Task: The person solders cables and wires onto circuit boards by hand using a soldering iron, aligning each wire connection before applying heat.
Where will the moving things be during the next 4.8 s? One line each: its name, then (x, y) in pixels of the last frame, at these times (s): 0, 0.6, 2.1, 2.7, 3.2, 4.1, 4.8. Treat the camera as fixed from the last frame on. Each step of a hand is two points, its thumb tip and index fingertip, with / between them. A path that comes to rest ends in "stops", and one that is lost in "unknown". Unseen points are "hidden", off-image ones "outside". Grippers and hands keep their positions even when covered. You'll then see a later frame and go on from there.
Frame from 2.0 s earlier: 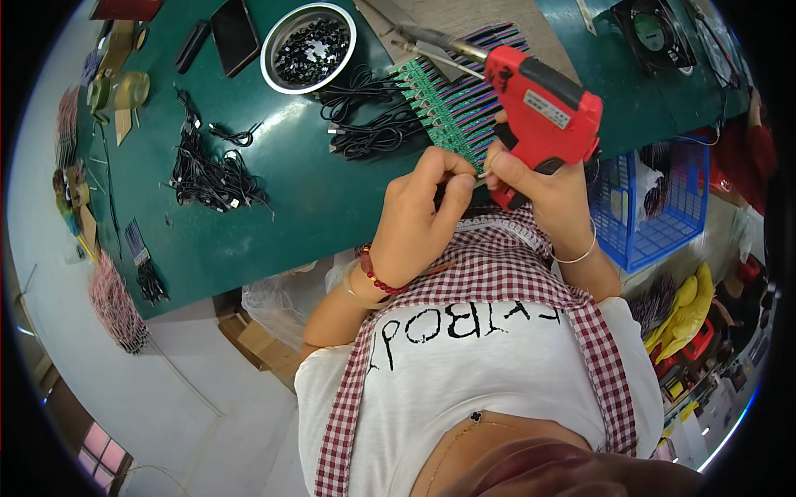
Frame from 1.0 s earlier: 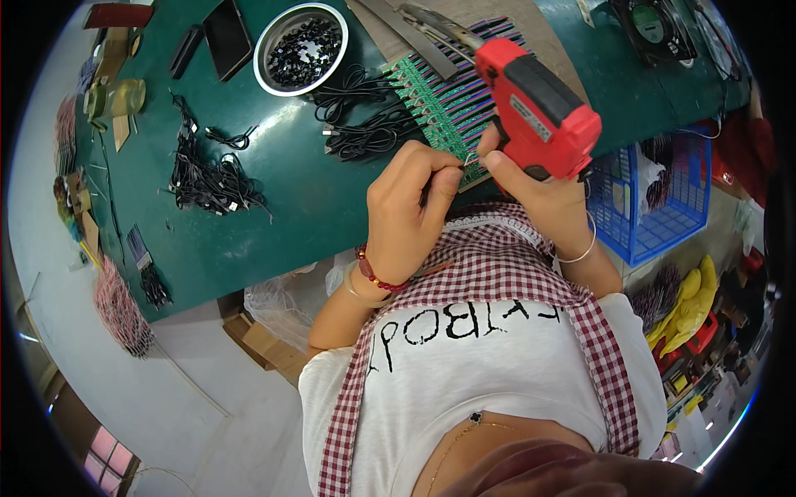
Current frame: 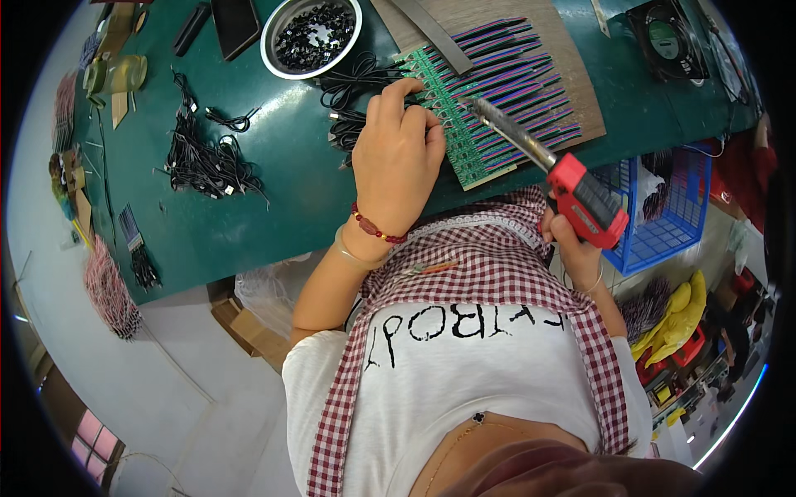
red soldering gun: (582, 199) (574, 215) (599, 205) (631, 160) (633, 156) (548, 124) (544, 123)
bundled black USB cable: (398, 122) (394, 131) (385, 130) (383, 136) stops
bundled black USB cable: hidden hidden hidden (253, 170) (318, 162) (457, 194) (446, 195)
left hand: (431, 127)/(427, 126) (434, 128)/(428, 127) (427, 134)/(428, 122) (276, 180)/(270, 173) (283, 125)/(326, 95) (461, 179)/(469, 179) (461, 179)/(451, 180)
right hand: (552, 220)/(552, 192) (537, 235)/(542, 220) (566, 222)/(563, 194) (612, 170)/(596, 144) (600, 170)/(588, 138) (491, 171)/(495, 157) (492, 172)/(491, 154)

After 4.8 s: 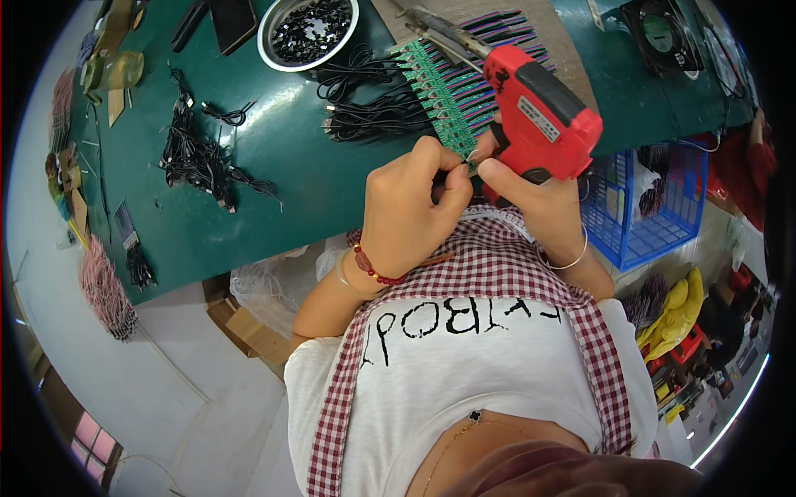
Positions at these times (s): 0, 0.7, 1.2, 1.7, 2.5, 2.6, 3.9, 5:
red soldering gun: (540, 112) (581, 144) (578, 208) (582, 214) (577, 221) (578, 222) (597, 212) (621, 167)
bundled black USB cable: (442, 185) (428, 150) hidden hidden hidden hidden hidden (399, 144)
left hand: (457, 169)/(447, 169) (440, 134)/(438, 131) (437, 126)/(431, 125) (436, 125)/(430, 124) (436, 121)/(431, 118) (437, 121)/(432, 117) (436, 122)/(433, 115) (263, 200)/(264, 183)
right hand: (488, 161)/(487, 143) (531, 167)/(540, 133) (546, 225)/(548, 212) (544, 232)/(548, 218) (538, 238)/(544, 225) (540, 239)/(546, 225) (559, 224)/(558, 215) (593, 174)/(583, 146)

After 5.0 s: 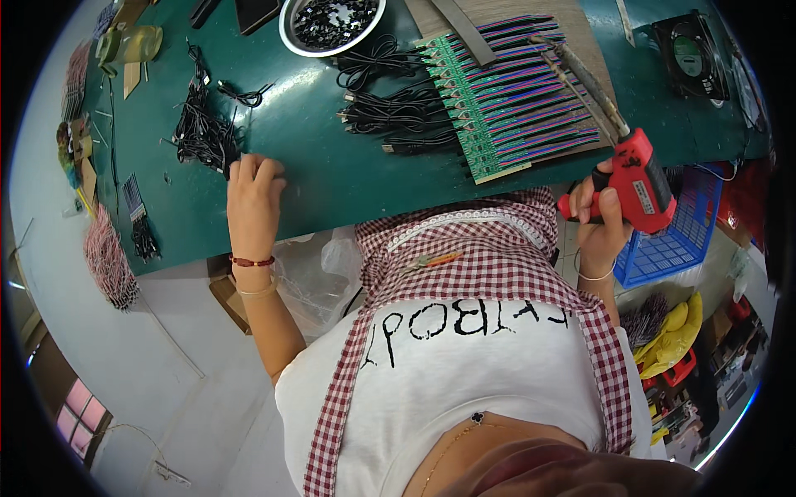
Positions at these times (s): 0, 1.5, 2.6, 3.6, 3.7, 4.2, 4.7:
red soldering gun: (638, 186) (573, 132) (596, 234) stops
bundled black USB cable: (259, 171) (462, 178) (416, 155) stops
left hand: (276, 182)/(278, 165) (488, 175)/(482, 179) (455, 133)/(453, 134) stops
right hand: (609, 191)/(603, 160) (517, 167)/(525, 142) (559, 246)/(564, 237) (561, 250)/(565, 240) (558, 253)/(563, 242) (555, 254)/(561, 243) (560, 248)/(565, 238)

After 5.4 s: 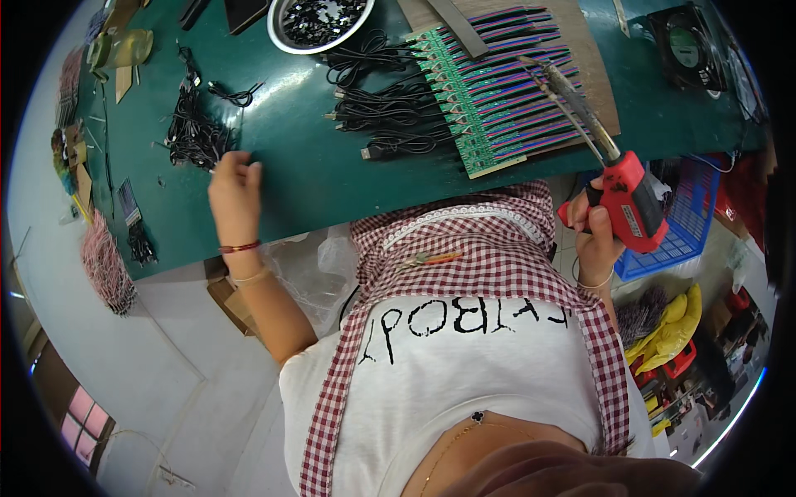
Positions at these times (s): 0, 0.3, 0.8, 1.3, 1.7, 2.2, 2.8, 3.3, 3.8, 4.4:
red soldering gun: (628, 205) (641, 205) (642, 197) (643, 188) (625, 145) (565, 117) (610, 151) (590, 157) (585, 143) (565, 143)
bundled black USB cable: hidden (229, 136) (263, 137) (253, 129) (351, 154) (442, 199) (467, 186) (456, 183) (458, 181) (461, 171)
left hand: (253, 161)/(245, 157) (248, 119)/(240, 120) (280, 118)/(266, 112) (266, 128)/(258, 129) (367, 140)/(374, 142) (454, 186)/(458, 184) (494, 177)/(490, 182) (486, 178)/(481, 181) (484, 172)/(478, 168) (473, 159)/(474, 155)
right hand: (599, 208)/(596, 178) (614, 208)/(610, 176) (613, 198)/(609, 168) (618, 192)/(609, 160) (568, 165)/(572, 126) (506, 179)/(513, 122) (529, 161)/(549, 135) (518, 173)/(522, 153) (523, 172)/(526, 153) (521, 177)/(536, 148)

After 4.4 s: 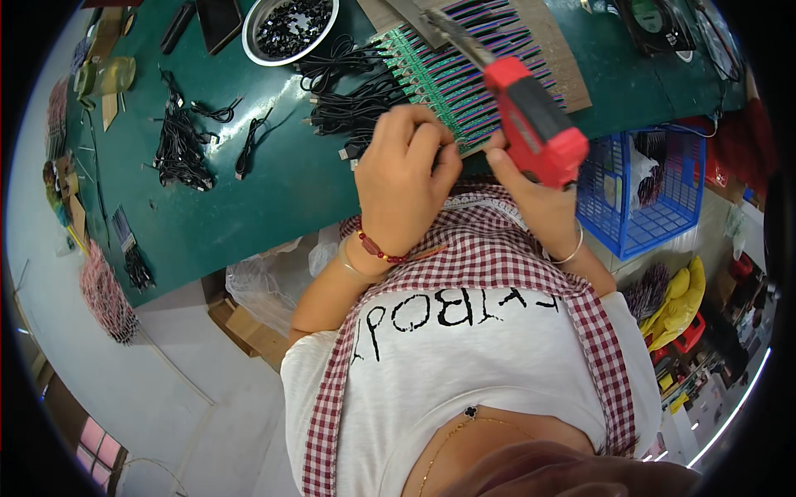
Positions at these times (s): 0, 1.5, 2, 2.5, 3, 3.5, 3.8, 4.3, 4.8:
red soldering gun: (535, 121) (579, 215) (573, 217) (581, 217) (577, 222) (583, 223) (582, 222) (619, 170) (609, 132)
bundled black USB cable: (434, 162) hidden hidden hidden hidden (384, 149) (384, 149) (394, 139) (394, 139)
bundled black USB cable: (250, 145) (250, 145) (250, 145) (250, 145) (250, 145) (250, 145) (250, 145) (250, 145) (363, 135)
left hand: (445, 148)/(444, 144) (430, 136)/(423, 138) (430, 137)/(423, 136) unknown
right hand: (495, 160)/(507, 130) (543, 233)/(546, 217) (539, 235)/(543, 224) (547, 234)/(548, 220) (544, 239)/(547, 225) (547, 238)/(550, 226) (549, 237)/(550, 219) (597, 179)/(582, 153) (555, 154)/(552, 121)

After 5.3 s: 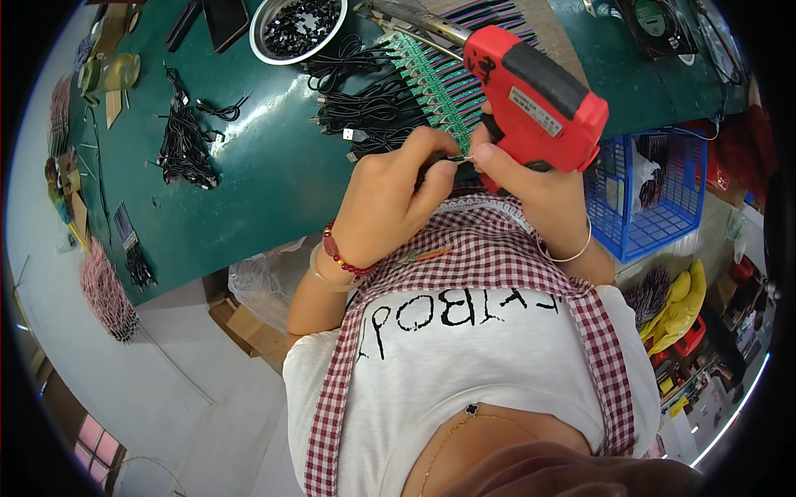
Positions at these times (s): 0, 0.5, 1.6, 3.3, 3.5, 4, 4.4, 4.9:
red soldering gun: (535, 99) (549, 101) (554, 132) (581, 232) (578, 234) (586, 232) (610, 216) (619, 192)
bundled black USB cable: (429, 169) (426, 171) (453, 177) hidden hidden hidden (403, 184) (396, 183)
bundled black USB cable: (221, 111) (221, 111) (221, 111) (221, 111) (221, 111) (221, 111) (221, 111) (228, 126)
left hand: (450, 164)/(443, 168) (452, 157)/(441, 159) (461, 167)/(463, 161) (441, 142)/(436, 144) (442, 142)/(436, 141) (443, 143)/(438, 141) (436, 142)/(434, 138) (241, 132)/(234, 128)
right hand: (480, 152)/(478, 134) (491, 140)/(490, 125) (500, 157)/(505, 136) (546, 244)/(552, 230) (543, 247)/(551, 229) (549, 244)/(554, 233) (570, 225)/(572, 198) (585, 197)/(584, 168)

